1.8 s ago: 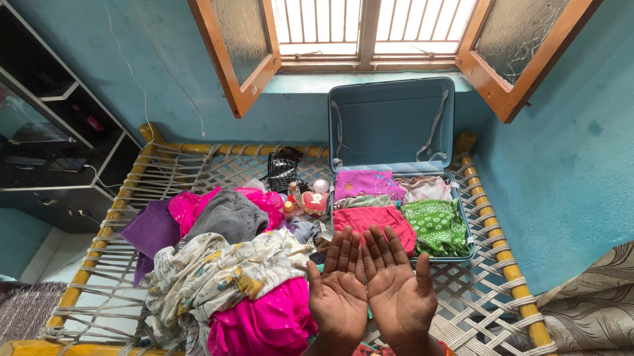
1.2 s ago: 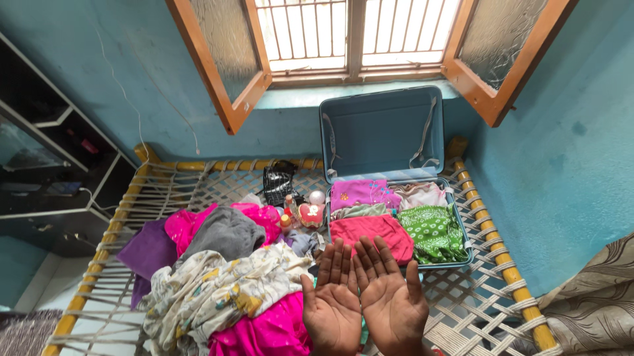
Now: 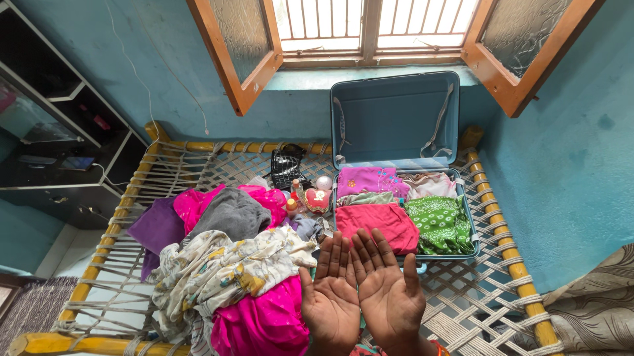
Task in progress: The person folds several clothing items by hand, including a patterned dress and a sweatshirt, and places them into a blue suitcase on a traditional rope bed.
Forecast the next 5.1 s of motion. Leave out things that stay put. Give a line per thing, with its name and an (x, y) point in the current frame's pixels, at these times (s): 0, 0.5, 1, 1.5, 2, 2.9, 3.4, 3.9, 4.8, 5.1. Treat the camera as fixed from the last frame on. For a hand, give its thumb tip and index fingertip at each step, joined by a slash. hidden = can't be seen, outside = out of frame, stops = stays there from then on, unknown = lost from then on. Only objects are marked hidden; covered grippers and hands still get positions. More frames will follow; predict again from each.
white dress with yellow floral pattern: (230, 271) (230, 271) (230, 271) (230, 271) (226, 271) (235, 286) (250, 275) (241, 304) (208, 225) (249, 271)
left hand: (300, 269)/(330, 240) (301, 279)/(329, 247) (314, 286)/(336, 258) (300, 270)/(304, 265) (263, 283)/(252, 274) (286, 305)/(294, 277) (238, 276)/(242, 264) (303, 342)/(316, 325) (189, 270)/(164, 253) outside/(253, 352)
right hand: (415, 254)/(372, 231) (410, 257)/(368, 236) (385, 268)/(372, 244) (331, 266)/(329, 256) (292, 276)/(292, 274) (337, 308)/(321, 292) (341, 277)/(341, 263) (339, 337)/(322, 320) (291, 226)/(293, 205) (321, 340)/(316, 330)

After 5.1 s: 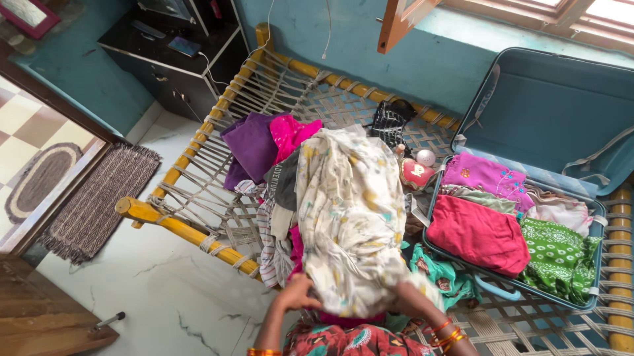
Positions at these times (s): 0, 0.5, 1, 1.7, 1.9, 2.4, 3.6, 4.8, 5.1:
white dress with yellow floral pattern: (351, 218) (352, 218) (351, 219) (339, 187) (338, 186) (341, 189) (351, 219) (353, 191) (366, 161)
left hand: (317, 301)/(319, 285) (351, 294)/(352, 293) (328, 291)/(315, 274) (324, 234)/(301, 222) (319, 244)/(310, 230) (298, 224)/(293, 207) (351, 292)/(341, 288) (303, 175)/(321, 174) (305, 217)/(321, 199)
right hand: (386, 305)/(383, 294) (357, 309)/(351, 287) (393, 257)/(405, 250) (368, 242)/(376, 232) (360, 242)/(374, 223) (363, 252)/(366, 247) (371, 293)/(401, 266) (450, 209)/(446, 194) (487, 223)/(481, 208)

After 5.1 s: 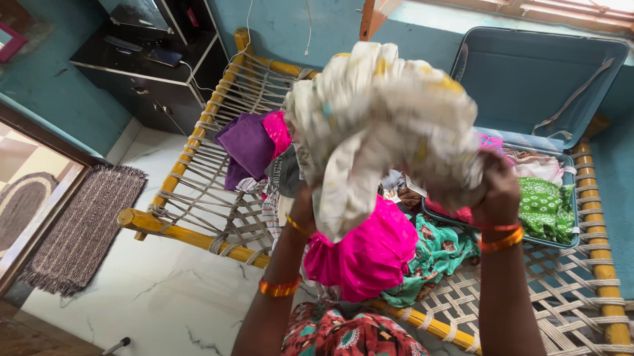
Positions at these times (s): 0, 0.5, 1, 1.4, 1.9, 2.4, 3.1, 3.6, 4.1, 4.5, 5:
white dress with yellow floral pattern: (381, 124) (347, 201) (366, 196) (342, 195) (350, 185) (357, 181) (336, 181) (323, 185) (323, 187) (326, 192) (384, 146)
left hand: (322, 192)/(333, 175) (328, 247)/(326, 248) (316, 241)/(315, 234) (355, 264)/(348, 248) (377, 258)/(374, 252) (388, 262)/(396, 260) (383, 191)/(384, 187) (317, 199)/(307, 193) (294, 170)/(285, 159) (306, 186)/(301, 184) (309, 104)/(295, 92)
right hand: (485, 170)/(477, 158) (401, 243)/(400, 246) (431, 243)/(429, 242) (392, 247)/(401, 241) (395, 271)/(388, 243) (411, 270)/(404, 241) (388, 289)/(370, 287) (388, 275)/(369, 276) (405, 278)/(389, 279) (406, 260)/(396, 254) (452, 241)/(446, 228)

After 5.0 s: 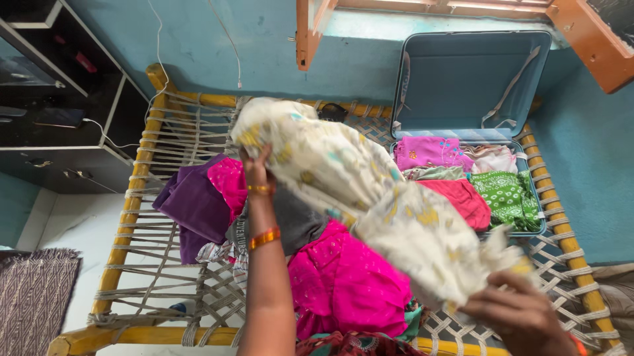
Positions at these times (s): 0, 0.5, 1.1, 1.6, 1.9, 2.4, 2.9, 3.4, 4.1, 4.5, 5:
white dress with yellow floral pattern: (367, 196) (335, 236) (331, 234) (338, 227) (339, 231) (337, 235) (355, 243) (350, 253) (346, 242) (349, 242) (353, 244)
left hand: (266, 152)/(245, 138) (303, 232)/(288, 240) (299, 217)/(282, 201) (347, 185)/(346, 154) (350, 216)/(345, 195) (302, 204)/(300, 195) (338, 226)/(338, 208) (331, 256)/(324, 242) (326, 268)/(337, 263) (323, 256)/(326, 248) (364, 241)/(368, 234)
right hand: (476, 308)/(468, 296) outside (407, 347)/outside (395, 348)/(385, 350) (394, 345)/(386, 350) (386, 349)/(376, 355) outside outside (340, 285)/(327, 258) (347, 301)/(334, 270) (342, 315)/(323, 296)

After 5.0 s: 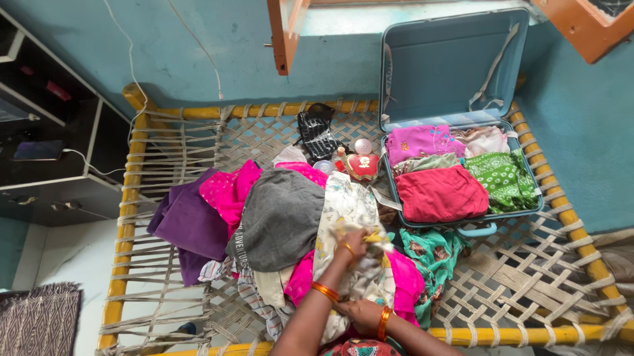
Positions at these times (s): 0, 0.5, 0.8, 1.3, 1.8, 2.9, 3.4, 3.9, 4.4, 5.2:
white dress with yellow floral pattern: (355, 247) (363, 246) (370, 248) (336, 247) (334, 255) (330, 248) (334, 254) (334, 243) (335, 243) (364, 276)
left hand: (364, 243)/(367, 234) (361, 217)/(329, 205) (368, 232)/(356, 214) (307, 213)/(284, 208) (339, 247)/(332, 235) (346, 257)/(345, 232) (342, 288)/(354, 280) (322, 271)/(331, 263) (323, 270)/(336, 265) (314, 249)/(340, 244)
right hand: (354, 322)/(332, 305) (355, 315)/(332, 298) (355, 319)/(333, 304) (351, 320)/(326, 306) (365, 329)/(337, 334) (361, 315)/(343, 275) (384, 305)/(361, 303) (347, 234)/(337, 223) (356, 297)/(335, 271) (390, 272)/(373, 256)

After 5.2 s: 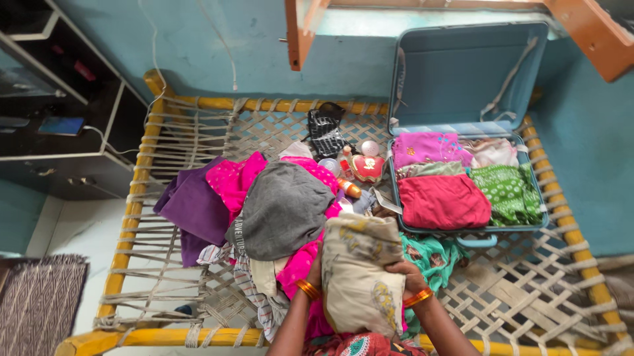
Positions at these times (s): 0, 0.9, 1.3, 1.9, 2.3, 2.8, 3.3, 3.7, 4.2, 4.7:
white dress with yellow floral pattern: (363, 272) (455, 268) (482, 246) (490, 216) (497, 169) (494, 148) (488, 154) (484, 157) (487, 154) (492, 182)
left hand: (317, 240)/(342, 238) (407, 268)/(420, 257) (438, 277)/(438, 249) (458, 219)/(429, 199) (464, 174)/(443, 159) (465, 159)/(459, 138) (475, 181)/(471, 151) (463, 187)/(465, 156) (465, 179)/(466, 161) (458, 233)/(454, 223)
right hand: (388, 270)/(374, 253) (508, 287)/(464, 280) (505, 263)/(480, 253) (509, 216)/(495, 218) (511, 181)/(502, 175) (492, 163)/(518, 141) (471, 182)/(472, 152) (468, 184)/(469, 156) (467, 180)/(471, 156) (454, 238)/(454, 218)

